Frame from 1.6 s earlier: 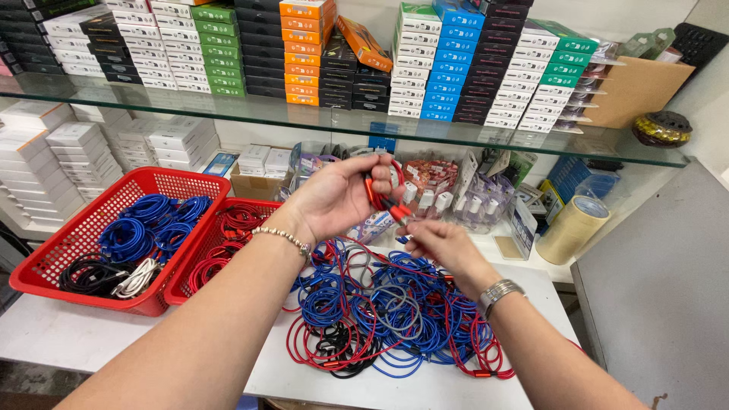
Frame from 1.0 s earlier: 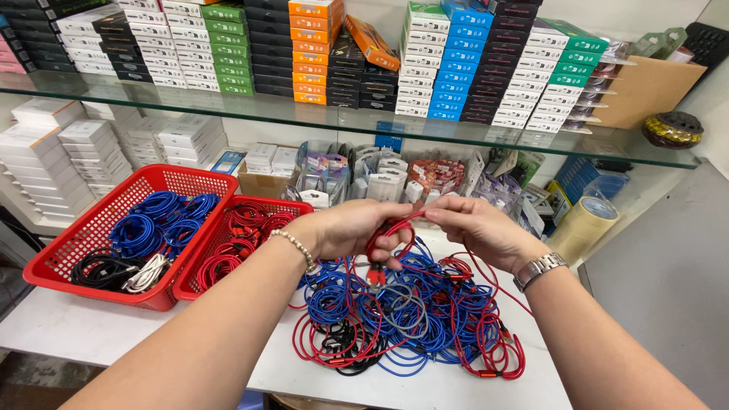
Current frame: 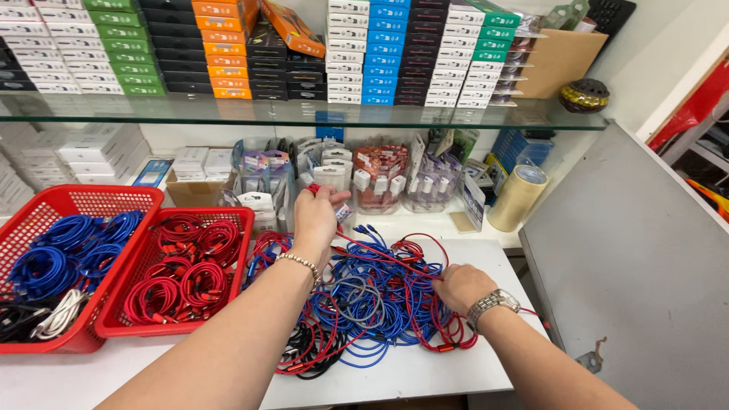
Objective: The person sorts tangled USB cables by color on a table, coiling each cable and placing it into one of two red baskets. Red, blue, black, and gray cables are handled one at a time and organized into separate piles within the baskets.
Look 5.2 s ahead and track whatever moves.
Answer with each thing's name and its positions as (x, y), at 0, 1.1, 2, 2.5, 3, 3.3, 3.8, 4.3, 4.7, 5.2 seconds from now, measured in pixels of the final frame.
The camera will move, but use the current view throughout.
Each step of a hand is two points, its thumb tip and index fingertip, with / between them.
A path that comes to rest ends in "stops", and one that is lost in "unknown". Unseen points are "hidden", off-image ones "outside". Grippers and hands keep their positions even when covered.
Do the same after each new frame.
red USB cable: (330, 216) (318, 216) (326, 232) (305, 197) (312, 225) (301, 183) (279, 224) (311, 218) (299, 231) (307, 227)
left hand: (325, 184)/(334, 184) (311, 215)/(322, 225) (336, 203)/(342, 234) (312, 171)/(320, 180) (312, 194)/(314, 224) (298, 150)/(309, 166) (287, 199)/(287, 225) (308, 198)/(309, 213) (289, 234)/(281, 234) (295, 230)/(290, 232)
right hand: (436, 284)/(447, 285) (340, 184)/(332, 213) (382, 188)/(385, 196) (326, 247)/(319, 252) (383, 186)/(381, 191) (316, 237)/(304, 246) (299, 212)/(309, 218) (328, 197)/(321, 207) (324, 234)/(329, 226) (318, 220)/(324, 213)

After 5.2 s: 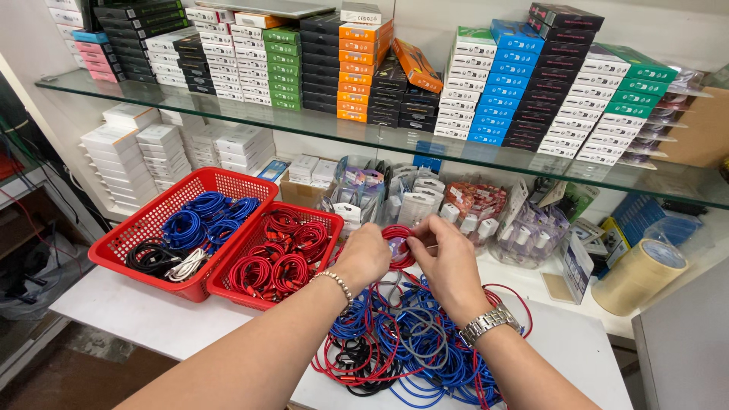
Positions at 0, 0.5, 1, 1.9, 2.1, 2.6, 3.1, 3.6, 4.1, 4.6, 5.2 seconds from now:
red USB cable: (398, 247) (405, 247) (405, 247) (385, 252) (339, 249) (277, 239) (269, 242) stops
gray USB cable: (419, 336) (419, 336) (419, 336) (419, 336) (419, 336) (419, 336) (419, 336) (419, 336) (419, 336) (426, 332) (443, 259)
left hand: (383, 247)/(378, 248) (397, 243)/(402, 251) (394, 242)/(401, 249) (366, 245)/(366, 246) (320, 245)/(319, 243) (252, 231)/(252, 225) (244, 234)/(241, 233) (299, 218)/(298, 218) (386, 239)/(383, 236) (398, 261)/(395, 259) (435, 266)/(425, 259)
right hand: (409, 243)/(415, 237) (421, 262)/(406, 239) (432, 260)/(430, 266) (403, 248)/(399, 244) (355, 243)/(355, 239) (285, 232)/(289, 228) (277, 236)/(283, 230) (318, 219)/(317, 227) (396, 243)/(395, 250) (439, 331)/(466, 347) (468, 245)/(459, 246)

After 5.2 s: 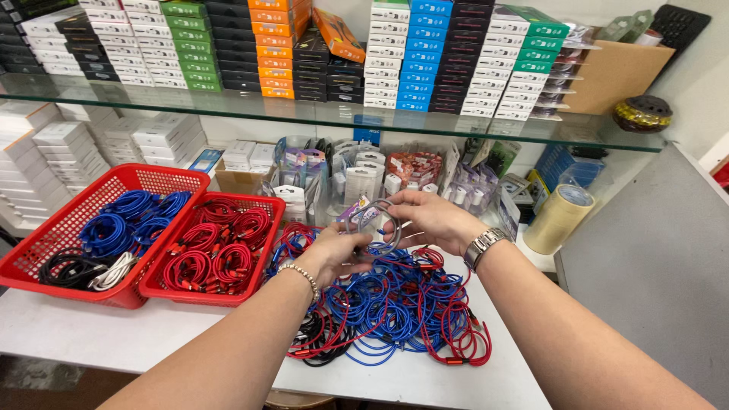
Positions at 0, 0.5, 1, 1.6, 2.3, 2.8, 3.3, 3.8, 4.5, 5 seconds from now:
gray USB cable: (377, 228) (425, 217) (384, 211) (372, 231) (417, 217) (419, 224) (439, 197) (399, 187) (324, 209) (364, 203)
left hand: (370, 235)/(362, 230) (327, 237)/(323, 230) (322, 204)/(325, 215) (358, 225)/(354, 224) (331, 217)/(333, 222) (369, 221)/(367, 227) (365, 191)/(367, 205) (362, 179)/(370, 194) (308, 139)/(323, 142) (353, 192)/(364, 209)
right hand: (396, 211)/(389, 213) (448, 187)/(433, 192) (436, 212)/(436, 225) (375, 198)/(375, 208) (438, 207)/(442, 215) (444, 210)/(447, 203) (492, 193)/(489, 199) (396, 188)/(388, 194) (337, 245)/(334, 261) (394, 171)/(392, 179)

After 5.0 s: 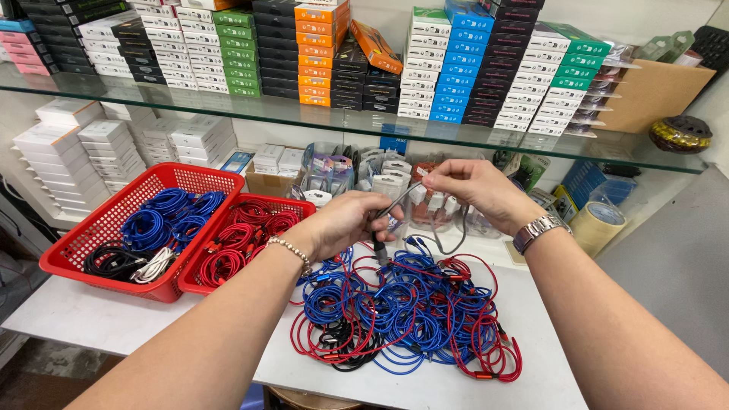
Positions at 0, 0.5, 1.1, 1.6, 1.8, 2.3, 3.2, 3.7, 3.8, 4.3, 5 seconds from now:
gray USB cable: (399, 211) (377, 188) (407, 222) (378, 190) (383, 187) (368, 221) (380, 216) (378, 205) (389, 202) (382, 206) (393, 193)
left hand: (389, 199)/(398, 217) (361, 146)/(378, 144) (399, 201)/(405, 216) (325, 155)/(337, 149) (322, 159)/(332, 149) (361, 183)/(362, 180) (365, 194)/(366, 207) (366, 172)/(377, 179) (375, 174)/(389, 181) (369, 174)/(383, 185) (375, 162)/(388, 175)
right hand: (430, 180)/(427, 187) (381, 239)/(370, 252) (433, 189)/(424, 197) (433, 236)/(419, 244) (449, 216)/(446, 222) (400, 241)/(386, 236) (513, 194)/(507, 195) (433, 211)/(427, 206) (413, 212)/(412, 183) (401, 188)/(384, 195) (403, 184)/(389, 186)

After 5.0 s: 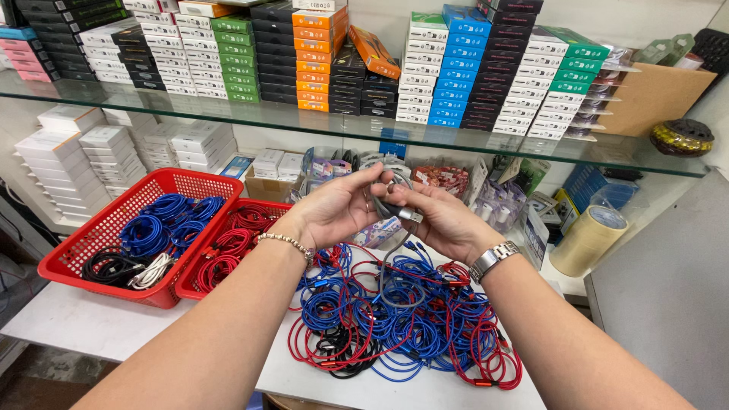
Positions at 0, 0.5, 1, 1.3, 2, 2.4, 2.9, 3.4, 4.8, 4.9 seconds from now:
gray USB cable: (391, 197) (375, 186) (345, 199) (378, 223) (364, 204) (382, 221) (401, 217) (407, 209) (406, 228) (408, 229)
left hand: (373, 166)/(385, 179) (356, 153)/(366, 164) (344, 161)/(354, 166) (385, 201)/(394, 227) (372, 175)/(376, 189) (388, 192)/(391, 210) (399, 215)/(397, 220) (403, 207)/(402, 212) (398, 215)/(396, 210) (398, 215)/(396, 209)
right hand: (400, 187)/(387, 190) (435, 192)/(420, 194) (378, 253)/(362, 270) (409, 193)/(399, 204) (370, 251)/(356, 259) (399, 203)/(387, 197) (417, 200)/(407, 198) (436, 203)/(425, 198) (425, 224)/(415, 228) (423, 226)/(415, 232)

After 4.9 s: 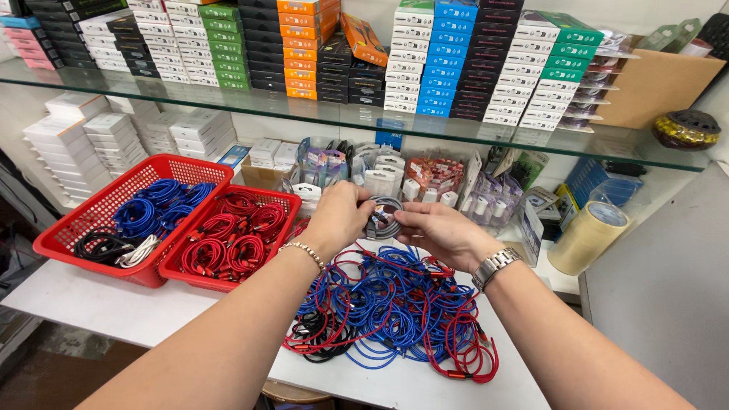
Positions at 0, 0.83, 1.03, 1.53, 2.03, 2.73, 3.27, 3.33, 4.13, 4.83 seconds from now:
gray USB cable: (382, 218) (365, 197) (361, 195) (375, 205) (379, 210) (231, 214) (114, 225) (103, 227) (89, 239) (89, 239)
left hand: (373, 203)/(372, 198) (345, 194)/(352, 195) (344, 188)/(354, 191) (359, 189)/(365, 196) (360, 197)/(372, 203) (214, 213)/(220, 213) (100, 224)/(103, 225) (89, 225)/(89, 226) (78, 214)/(81, 210) (112, 220)/(116, 223)
right hand: (396, 214)/(389, 221) (374, 200)/(367, 201) (372, 199)/(361, 197) (385, 206)/(380, 200) (400, 205)/(390, 207) (248, 212)/(244, 212) (138, 220)/(140, 213) (130, 222)/(134, 212) (140, 224)/(144, 225) (148, 239)/(147, 227)

